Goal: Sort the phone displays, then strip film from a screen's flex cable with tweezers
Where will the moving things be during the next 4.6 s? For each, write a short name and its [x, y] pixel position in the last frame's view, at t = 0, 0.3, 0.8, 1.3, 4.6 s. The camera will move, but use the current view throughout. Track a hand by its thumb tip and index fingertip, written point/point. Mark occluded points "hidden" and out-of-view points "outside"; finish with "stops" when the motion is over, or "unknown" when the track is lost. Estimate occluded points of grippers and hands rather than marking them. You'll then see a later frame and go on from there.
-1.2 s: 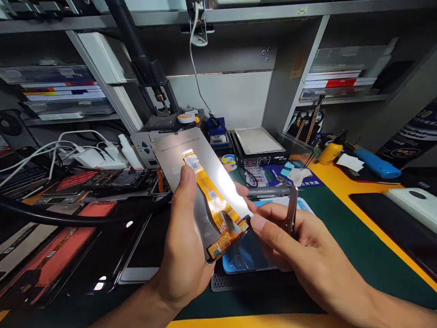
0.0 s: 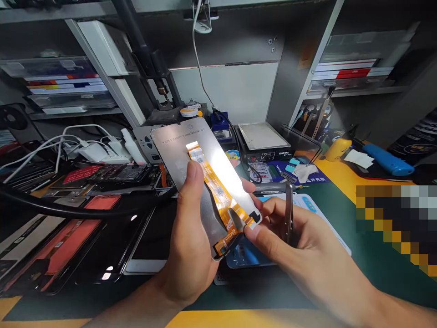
metal tweezers: [289, 211] [287, 212] [285, 213] [278, 216] hidden
left hand: [192, 158]/[238, 168] [194, 158]/[236, 169] [193, 162]/[235, 164] [192, 166]/[232, 166] [185, 163]/[224, 169]
right hand: [245, 223]/[253, 234] [242, 222]/[254, 229] [237, 226]/[254, 233] [232, 231]/[242, 226] unknown

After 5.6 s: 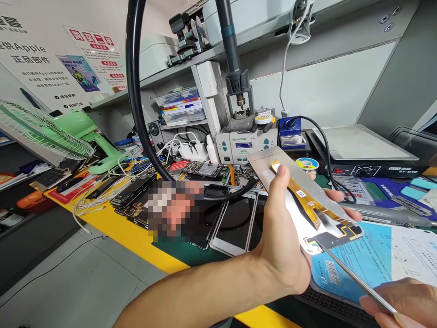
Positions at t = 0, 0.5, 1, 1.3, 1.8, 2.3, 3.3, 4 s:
phone display with orange flex cable: [305, 200] [302, 196] [301, 196] [301, 194] [303, 190] [313, 191] [339, 212] [356, 218]
metal tweezers: hidden hidden [380, 275] [385, 274] [436, 294] outside outside outside
left hand: [280, 167]/[324, 181] [287, 166]/[320, 175] [287, 169]/[315, 174] [287, 165]/[320, 169] [285, 162]/[327, 167] [318, 188]/[348, 177] [349, 221]/[397, 212] [392, 249]/outside

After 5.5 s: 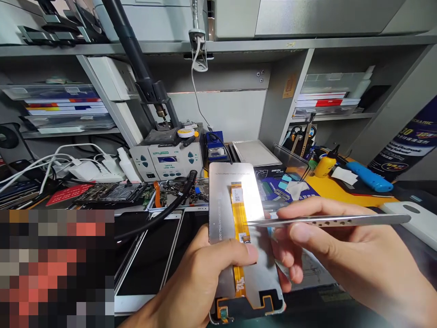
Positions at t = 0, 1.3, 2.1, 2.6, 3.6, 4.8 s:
phone display with orange flex cable: [242, 239] [246, 244] [251, 245] [254, 247] [253, 247] [250, 254]
metal tweezers: [329, 221] [320, 231] [316, 193] [312, 193] [313, 195] [351, 252]
left hand: [261, 249]/[290, 256] [253, 249]/[258, 245] [264, 260]/[279, 261] [270, 260]/[282, 264] [269, 260]/[279, 260] [263, 261]/[290, 273]
right hand: [293, 230]/[281, 216] [277, 230]/[297, 245] [288, 186]/[279, 206] [289, 181]/[280, 212] [286, 187]/[282, 211] [289, 253]/[281, 245]

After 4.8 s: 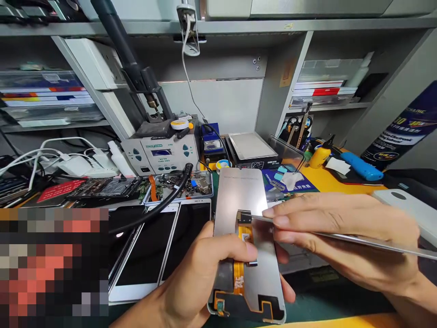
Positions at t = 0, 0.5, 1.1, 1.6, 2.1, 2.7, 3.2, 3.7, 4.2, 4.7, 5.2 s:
phone display with orange flex cable: [244, 242] [240, 236] [240, 232] [240, 230] [240, 230] [239, 230] [239, 231] [239, 230] [240, 230] [240, 230] [233, 226]
metal tweezers: [341, 237] [347, 252] [350, 203] [309, 202] [313, 203] [316, 203] [318, 203] [318, 205] [325, 204] [328, 204] [331, 211]
left hand: [257, 248]/[283, 259] [250, 242]/[274, 240] [245, 228]/[273, 248] [260, 242]/[271, 239] [255, 246]/[263, 235] [253, 248]/[256, 234] [254, 247]/[264, 243] [251, 240]/[265, 241] [254, 243]/[262, 238] [255, 247]/[270, 246] [246, 237]/[251, 228]
right hand: [282, 239]/[274, 233] [283, 248]/[259, 240] [289, 213]/[292, 209] [277, 211]/[275, 220] [277, 213]/[274, 220] [279, 213]/[277, 213] [280, 213]/[282, 217] [284, 216]/[281, 214] [286, 214]/[289, 214] [288, 214]/[292, 216] [287, 221]/[296, 220]

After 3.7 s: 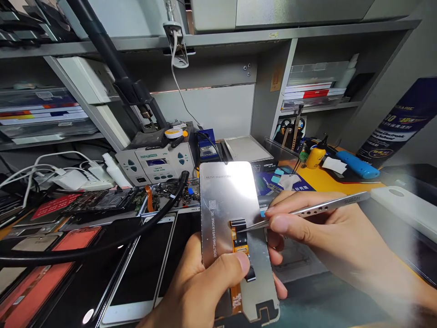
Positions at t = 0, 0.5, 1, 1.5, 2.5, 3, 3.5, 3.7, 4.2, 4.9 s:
metal tweezers: [310, 211] [315, 212] [316, 212] [320, 219] [313, 221] [312, 221] [312, 220] [312, 220] [313, 220] [323, 226]
left hand: [246, 251]/[261, 250] [249, 254]/[258, 247] [250, 258]/[266, 256] [240, 248]/[247, 237] [236, 240]/[245, 238] [236, 240]/[251, 235] unknown
right hand: [277, 224]/[274, 223] [278, 223]/[279, 224] [279, 223]/[282, 227] [277, 231]/[287, 230] [268, 236]/[272, 233] [270, 234]/[275, 233] [268, 232]/[272, 231] [269, 232]/[275, 233] [271, 236]/[275, 235] [271, 238]/[276, 241]

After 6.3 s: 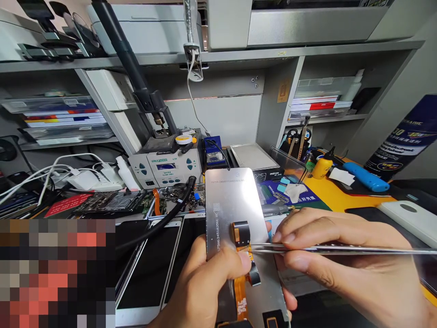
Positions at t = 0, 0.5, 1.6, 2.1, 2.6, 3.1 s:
metal tweezers: [341, 250] [345, 255] [339, 236] [326, 230] [322, 228] [322, 227]
left hand: [246, 251]/[255, 241] [246, 252]/[253, 241] [247, 248]/[257, 246] [246, 248]/[262, 249] [248, 249]/[270, 259] [240, 224]/[258, 245]
right hand: [281, 257]/[286, 255] [284, 260]/[290, 262] [284, 249]/[291, 250] [283, 245]/[289, 242] [284, 242]/[288, 241] [283, 237]/[284, 241]

